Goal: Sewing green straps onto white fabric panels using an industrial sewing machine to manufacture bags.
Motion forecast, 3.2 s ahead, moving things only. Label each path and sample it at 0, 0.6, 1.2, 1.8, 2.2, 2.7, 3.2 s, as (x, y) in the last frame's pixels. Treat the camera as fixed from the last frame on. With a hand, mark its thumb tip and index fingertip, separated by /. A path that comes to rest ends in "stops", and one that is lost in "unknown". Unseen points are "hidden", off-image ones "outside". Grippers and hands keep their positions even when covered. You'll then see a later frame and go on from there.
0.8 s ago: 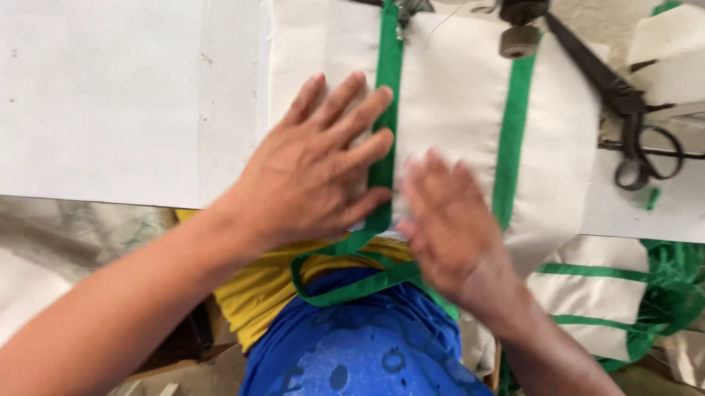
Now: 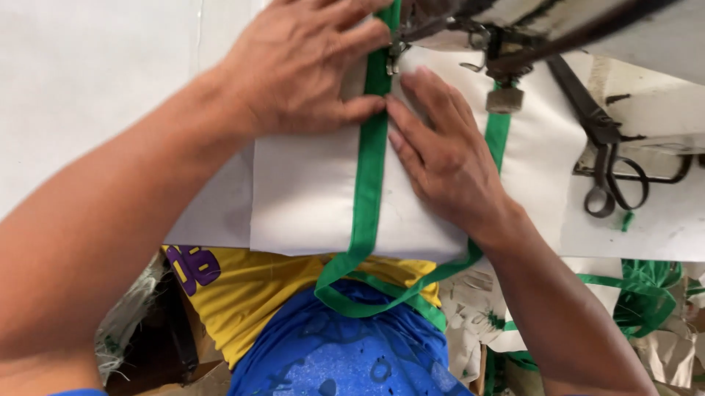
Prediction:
white fabric panel: (413, 121) (428, 121) (417, 72) (372, 36) (417, 64) (431, 66) outside
green strap: (370, 171) (371, 159) (377, 146) (434, 137) (372, 141) (382, 134) (383, 119)
left hand: (386, 106)/(378, 41) (369, 214)/(369, 172) (378, 108)/(377, 26) (353, 107)/(360, 51) (343, 94)/(369, 91) (357, 51)/(383, 48) outside
right hand: (392, 131)/(389, 99) (382, 225)/(376, 195) (392, 136)/(398, 89) (430, 103)/(427, 93) (389, 158)/(379, 148) (393, 141)/(386, 131) (438, 287)/(445, 233)

